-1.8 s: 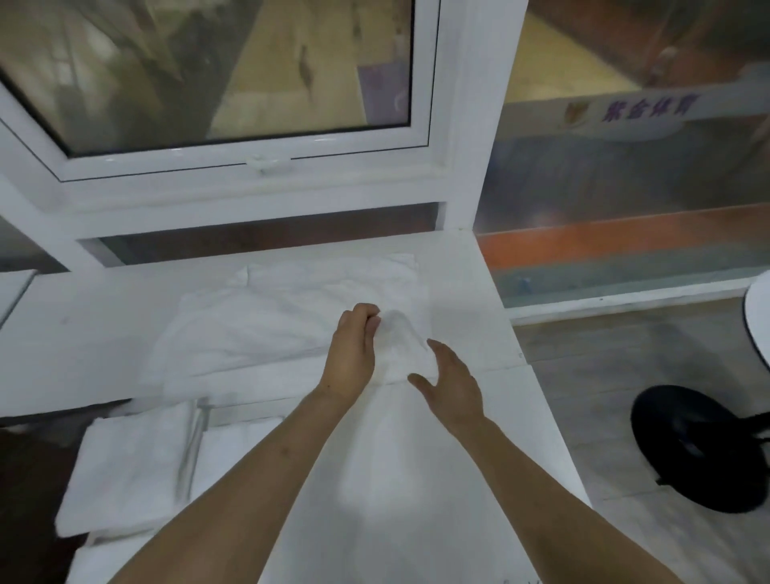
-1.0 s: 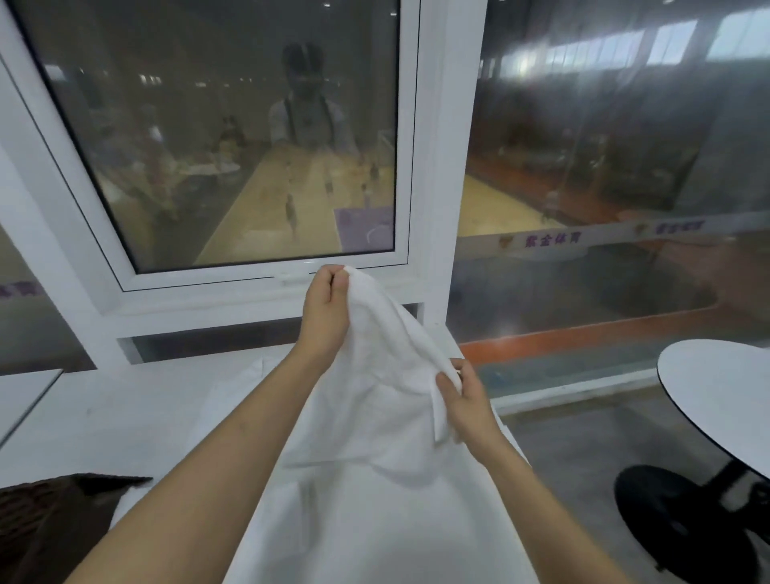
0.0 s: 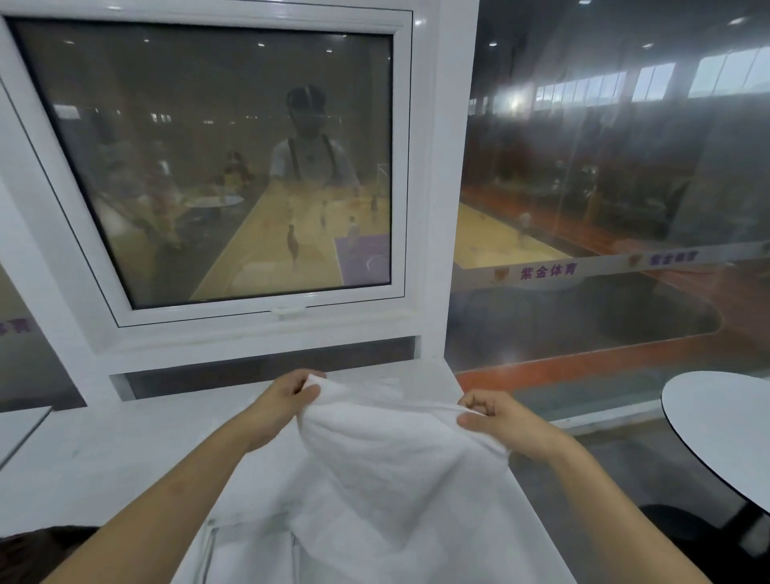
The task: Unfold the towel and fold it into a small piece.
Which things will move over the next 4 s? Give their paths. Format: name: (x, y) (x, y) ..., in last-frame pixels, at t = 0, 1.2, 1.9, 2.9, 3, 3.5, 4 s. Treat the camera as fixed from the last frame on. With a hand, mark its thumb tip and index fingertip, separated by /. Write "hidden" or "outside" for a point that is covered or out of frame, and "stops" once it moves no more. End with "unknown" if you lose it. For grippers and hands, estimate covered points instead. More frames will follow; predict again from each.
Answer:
larger white towel: (391, 476) (383, 434) outside outside outside (408, 541) (412, 572)
left hand: (320, 386)/(328, 383) (293, 377)/(297, 381) outside outside (346, 574)/(350, 578) (336, 495)/(338, 500) (356, 564)/(353, 552)
right hand: (457, 418)/(461, 419) (477, 361)/(477, 366) outside (509, 540)/(509, 550) (492, 515)/(492, 520) (445, 460)/(445, 462) (463, 535)/(457, 525)

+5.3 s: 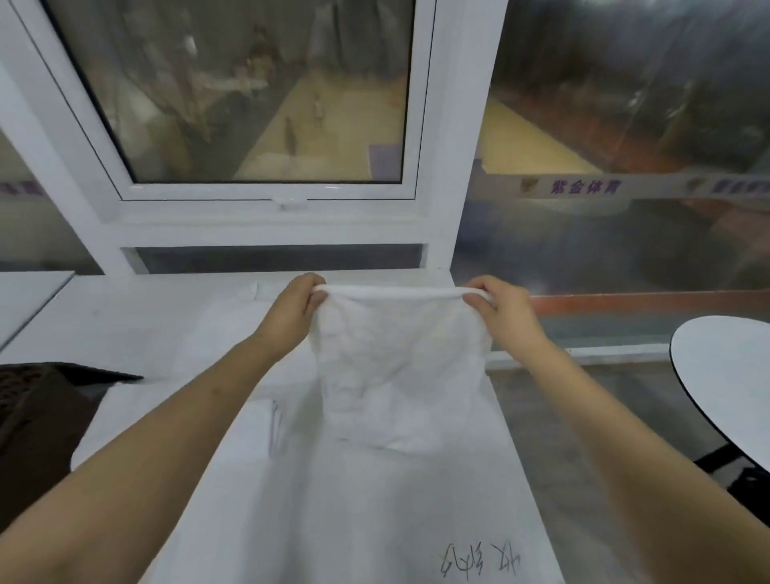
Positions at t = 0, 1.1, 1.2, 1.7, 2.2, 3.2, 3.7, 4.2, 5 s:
larger white towel: (401, 367) (388, 441) (387, 472) (392, 503) (381, 468) (380, 478) (380, 475) (380, 407) (379, 467)
left hand: (323, 290)/(325, 296) (312, 466)/(314, 463) (312, 516)/(313, 518) (315, 504)/(323, 504) (320, 428)/(323, 422) (350, 462)/(337, 433) (366, 435)/(366, 431) (356, 377)/(360, 367) (342, 508)/(350, 486)
right hand: (470, 296)/(468, 294) (464, 453)/(463, 454) (466, 494)/(469, 500) (465, 489)/(465, 493) (440, 426)/(438, 421) (407, 472)/(408, 454) (402, 456)/(417, 437) (411, 380)/(411, 371) (429, 497)/(423, 488)

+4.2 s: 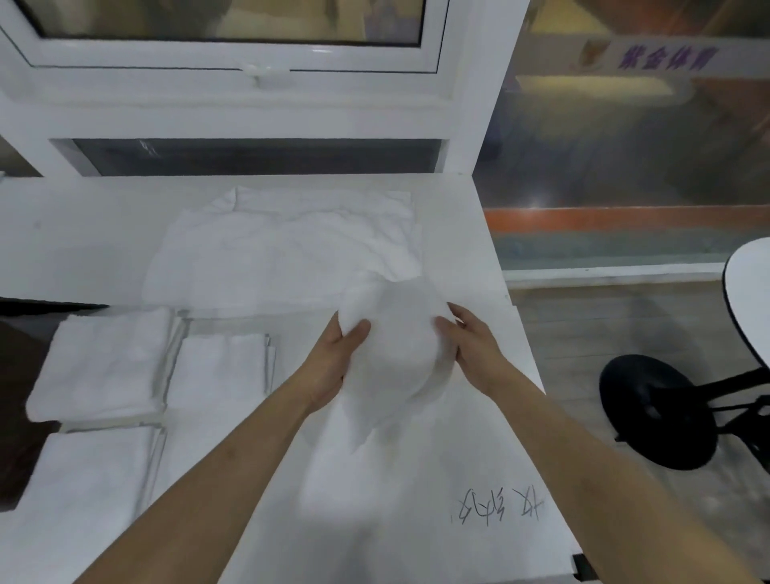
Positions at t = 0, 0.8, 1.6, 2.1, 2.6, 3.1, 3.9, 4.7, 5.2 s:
larger white towel: (397, 355) (394, 419) (390, 386) (394, 386) (368, 455) (330, 507) (108, 506) (95, 470) (95, 470)
left hand: (367, 322)/(372, 306) (352, 464)/(360, 440) (349, 380)/(345, 372) (384, 390)/(374, 360) (346, 476)/(319, 446) (294, 539)/(274, 501) (20, 561)/(5, 526) (51, 528)/(48, 486) (58, 515)/(56, 473)
right hand: (435, 321)/(434, 308) (453, 452)/(446, 443) (430, 375)/(437, 360) (408, 390)/(411, 359) (393, 474)/(392, 433) (362, 527)/(357, 483) (116, 522)/(115, 480) (93, 525)/(104, 478) (125, 505)/(143, 461)

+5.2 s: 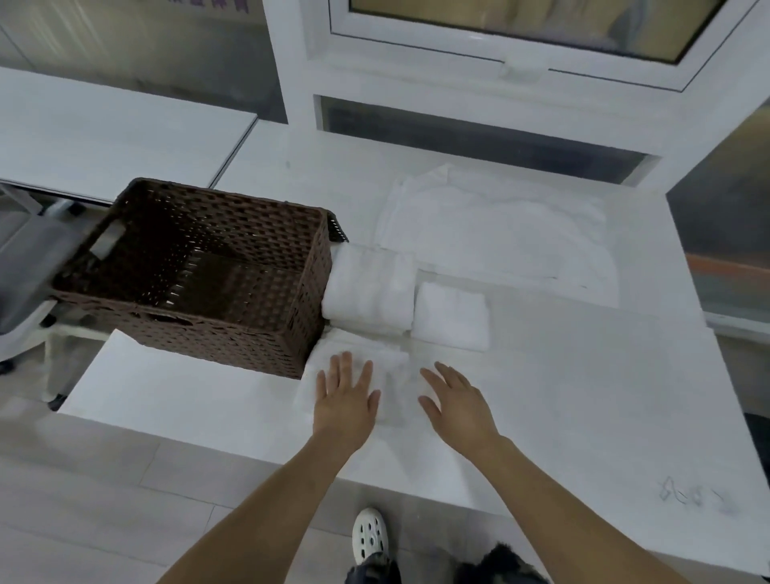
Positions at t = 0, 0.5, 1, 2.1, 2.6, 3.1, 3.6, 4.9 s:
smaller white towel: (503, 241) (503, 241) (503, 241) (533, 224) (639, 222) (664, 264) (728, 180) (660, 435)
left hand: (374, 388)/(365, 358) (510, 348)/(501, 326) (590, 299)/(583, 287) (613, 235)/(607, 237) (714, 172)/(718, 178) (703, 108)/(711, 106) outside (640, 437)/(651, 446)
right hand: (423, 396)/(425, 367) (568, 362)/(571, 344) (628, 318)/(628, 306) (631, 305)/(635, 292) (681, 258)/(679, 259) outside outside outside

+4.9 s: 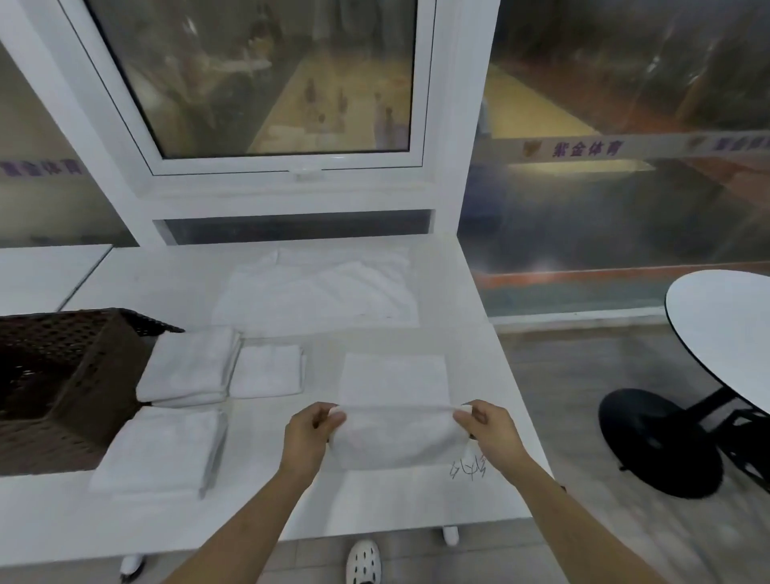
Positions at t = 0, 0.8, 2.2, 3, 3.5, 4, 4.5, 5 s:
smaller white towel: (395, 415) (395, 394) (392, 403) (393, 397) (386, 396) (400, 393) (409, 390) (411, 327)
left hand: (340, 417)/(343, 421) (357, 343)/(356, 347) (350, 398)/(351, 395) (357, 361)/(354, 361) (356, 377)/(362, 368) (374, 387)/(372, 385) (398, 362)/(394, 372) (394, 311)/(392, 316)
right hand: (456, 413)/(458, 422) (436, 353)/(442, 361) (443, 399)/(440, 398) (439, 377)/(440, 377) (413, 389)/(406, 376) (416, 407)/(417, 387) (424, 381)/(431, 372) (428, 320)/(442, 308)

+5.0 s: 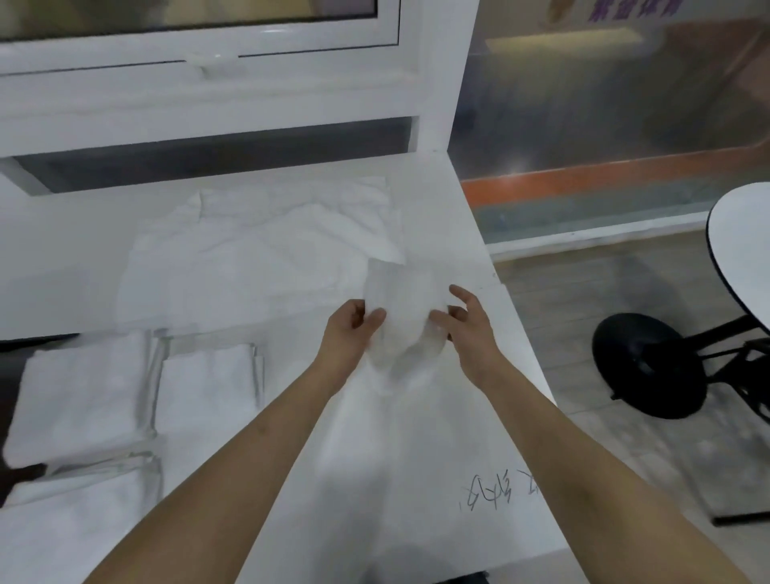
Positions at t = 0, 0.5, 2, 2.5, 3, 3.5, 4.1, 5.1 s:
smaller white towel: (405, 319) (392, 401) (399, 400) (332, 420) (191, 386) (192, 384) (205, 380) (205, 380)
left hand: (381, 310)/(378, 313) (360, 443)/(367, 430) (384, 417)/(375, 389) (298, 442)/(304, 412) (170, 419)/(162, 395) (188, 428)/(181, 401) (210, 399)/(194, 374) (349, 319)/(349, 308)
right hand: (432, 313)/(449, 289) (419, 433)/(418, 430) (421, 407)/(415, 381) (354, 430)/(345, 405) (223, 364)/(209, 349) (203, 355)/(195, 342) (205, 386)/(223, 353) (392, 326)/(393, 308)

